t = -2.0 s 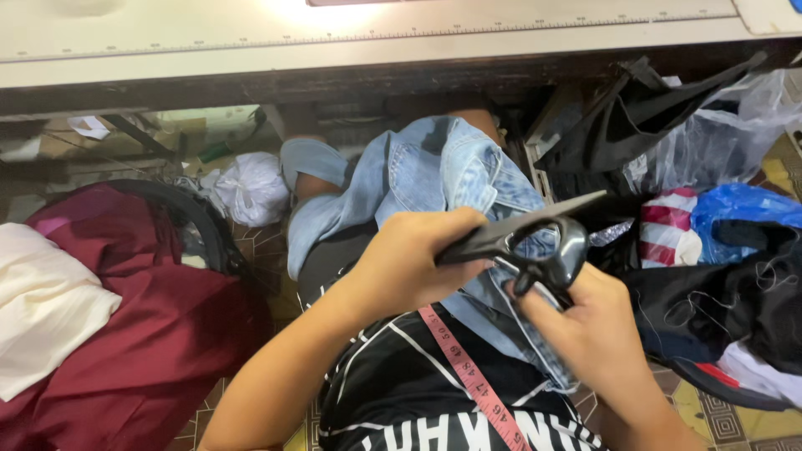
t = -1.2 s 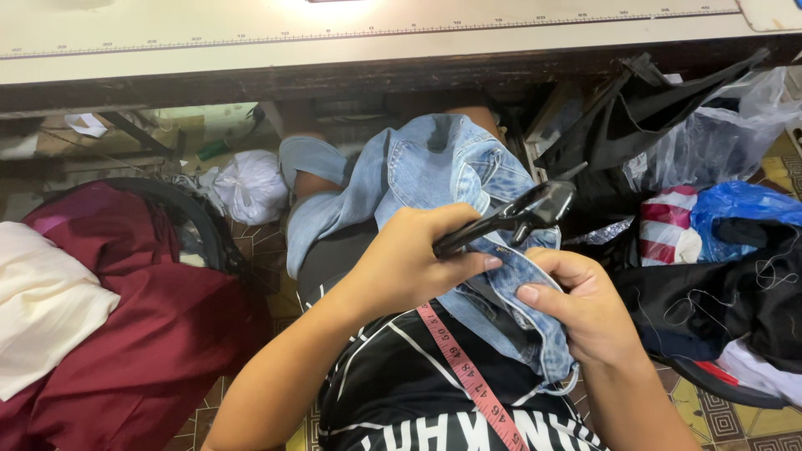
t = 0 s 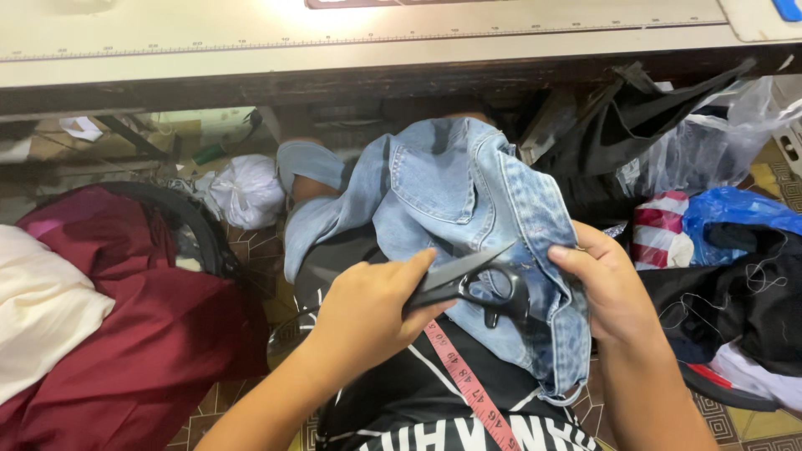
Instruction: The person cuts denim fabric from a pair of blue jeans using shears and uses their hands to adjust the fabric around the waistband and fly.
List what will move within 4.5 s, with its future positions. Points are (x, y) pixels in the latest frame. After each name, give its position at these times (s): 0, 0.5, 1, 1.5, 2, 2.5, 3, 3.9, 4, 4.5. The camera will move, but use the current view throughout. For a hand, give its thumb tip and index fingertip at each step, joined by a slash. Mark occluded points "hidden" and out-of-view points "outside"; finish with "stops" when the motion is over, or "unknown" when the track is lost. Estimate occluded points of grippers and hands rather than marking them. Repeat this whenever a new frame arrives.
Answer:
black-handled tailor shears: (403, 296) (407, 294) (411, 294) (422, 286) (413, 268) (399, 260) (408, 275) (400, 272) (406, 275) (411, 272)
left hand: (451, 305)/(431, 252) (441, 308)/(431, 250) (440, 301)/(433, 250) (456, 290)/(441, 244) (439, 268)/(420, 252) (427, 275)/(406, 257) (432, 275)/(414, 275) (427, 275)/(407, 272) (428, 276)/(412, 277) (438, 273)/(418, 274)
right hand: (551, 251)/(532, 236) (558, 246)/(539, 246) (535, 255)/(524, 249) (530, 247)/(523, 247) (513, 228)/(515, 241) (515, 234)/(513, 253) (499, 247)/(500, 255) (511, 241)/(506, 234) (502, 246)/(504, 244) (494, 253)/(502, 249)

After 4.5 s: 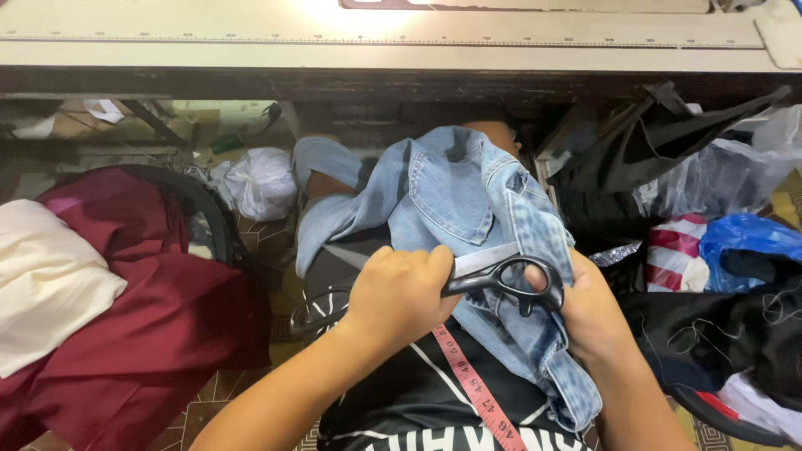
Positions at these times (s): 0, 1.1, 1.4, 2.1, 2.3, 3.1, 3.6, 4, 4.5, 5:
light blue jeans: (461, 231) (467, 236) (471, 238) (460, 238) (462, 230) (465, 238) (467, 239) (473, 248) (488, 234) (537, 198)
black-handled tailor shears: (426, 277) (422, 288) (420, 289) (426, 279) (425, 260) (423, 279) (404, 290) (229, 240) (294, 237) (329, 241)
left hand: (453, 280)/(433, 279) (439, 292)/(428, 290) (464, 291)/(425, 296) (447, 288)/(436, 278) (446, 267)/(431, 263) (447, 298)/(429, 278) (436, 301)/(413, 292) (229, 240)/(339, 247) (281, 188)/(305, 208) (324, 192)/(339, 220)
right hand: (512, 265)/(520, 261) (544, 230)/(531, 206) (579, 245)/(554, 229) (544, 258)/(534, 265) (554, 244)/(543, 251) (539, 270)/(539, 269) (545, 286)/(535, 250) (555, 261)/(536, 249) (563, 257)/(576, 219) (678, 74)/(689, 64)

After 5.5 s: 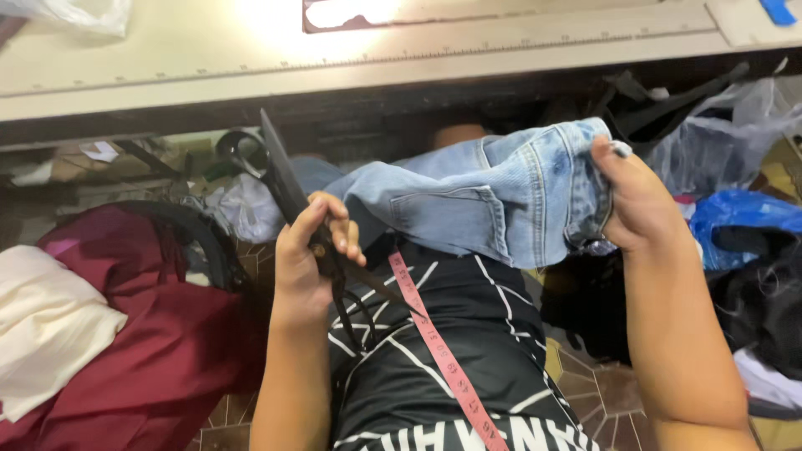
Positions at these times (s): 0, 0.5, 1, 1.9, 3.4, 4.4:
light blue jeans: (476, 200) (485, 196) (475, 188) (464, 177) (466, 180) (463, 186)
black-handled tailor shears: (318, 248) (330, 198) (326, 182) (321, 234) (314, 307) (318, 310)
left hand: (323, 200)/(342, 214) (370, 184)/(356, 183) (324, 126)/(345, 145) (324, 229)/(329, 213) (297, 302)/(341, 277) (315, 305)/(321, 300)
right hand: (599, 139)/(560, 147) (594, 178)/(546, 157) (611, 151)/(578, 148) (606, 171)/(565, 121) (558, 183)/(554, 123) (550, 199)/(550, 145)

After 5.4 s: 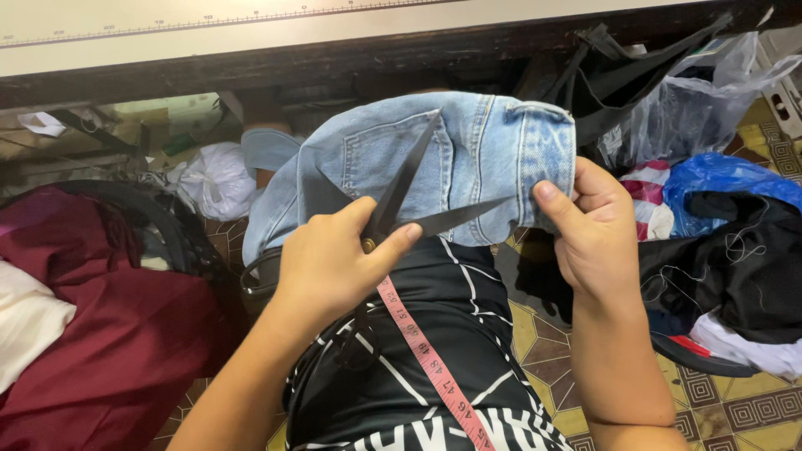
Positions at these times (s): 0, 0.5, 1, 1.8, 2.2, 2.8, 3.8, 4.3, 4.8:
light blue jeans: (414, 173) (397, 181) (387, 188) (392, 193) (392, 193) (394, 197) (408, 207) (403, 208) (400, 208)
black-handled tailor shears: (368, 246) (386, 247) (383, 250) (383, 263) (369, 271) (391, 276) (343, 285) (379, 292) (381, 263)
left hand: (416, 232)/(370, 248) (440, 253)/(385, 242) (433, 250)/(382, 241) (429, 265)/(383, 264) (417, 278)/(366, 274) (441, 275)/(390, 270) (387, 284)/(339, 282) (422, 300)/(367, 295) (427, 266)/(379, 260)
right hand: (539, 180)/(540, 155) (500, 207)/(504, 202) (498, 217)/(498, 210) (511, 209)/(505, 201) (526, 210)/(503, 218) (497, 232)/(498, 226) (540, 235)/(515, 221) (512, 259)/(505, 258) (502, 240)/(500, 250)

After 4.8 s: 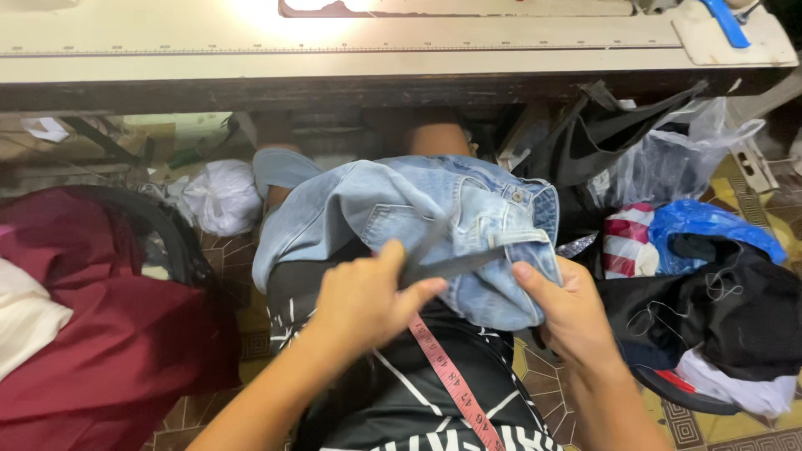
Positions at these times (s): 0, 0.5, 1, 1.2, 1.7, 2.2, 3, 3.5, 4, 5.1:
black-handled tailor shears: (397, 278) (394, 277) (397, 301) (385, 300) (398, 298) (405, 298) (392, 283) (405, 294) (400, 283) (403, 301)
left hand: (443, 282)/(394, 276) (440, 279)/(392, 276) (443, 308)/(392, 297) (428, 301)/(379, 300) (448, 308)/(394, 296) (454, 299)/(404, 301) (438, 287)/(390, 287) (450, 294)/(402, 300) (445, 286)/(399, 286) (446, 306)/(397, 302)
right hand: (511, 263)/(509, 272) (502, 278)/(497, 270) (522, 259)/(497, 261) (505, 287)/(493, 267) (493, 280)/(491, 263) (508, 276)/(505, 275) (498, 278)/(491, 259) (508, 257)/(508, 253) (499, 270)/(494, 264) (522, 288)/(511, 276)

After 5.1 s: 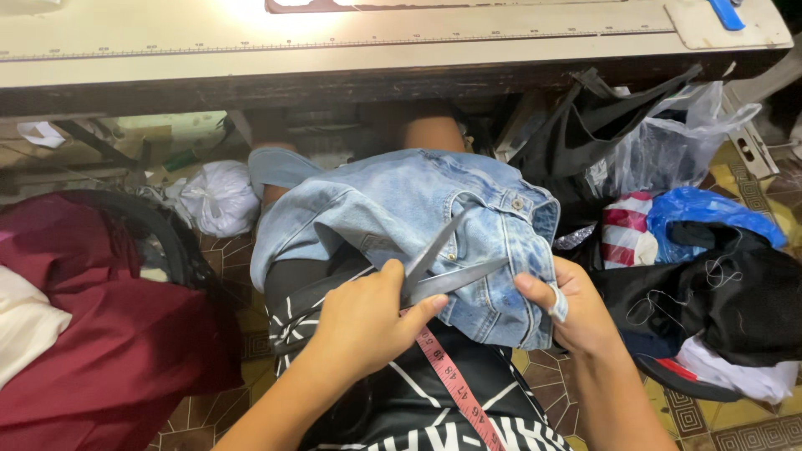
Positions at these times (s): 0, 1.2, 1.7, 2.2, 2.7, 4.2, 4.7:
black-handled tailor shears: (400, 296) (413, 291) (416, 298) (420, 296) (411, 302) (419, 306) (418, 303)
left hand: (442, 300)/(394, 297) (451, 286)/(414, 288) (457, 294)/(415, 300) (462, 296)/(423, 300) (451, 301)/(408, 306) (461, 305)/(418, 306) (456, 299)/(420, 302)
right hand: (518, 280)/(507, 268) (519, 291)/(511, 274) (511, 293)/(492, 277) (543, 249)/(512, 248) (542, 264)/(522, 261) (513, 293)/(504, 273) (525, 298)/(517, 277)

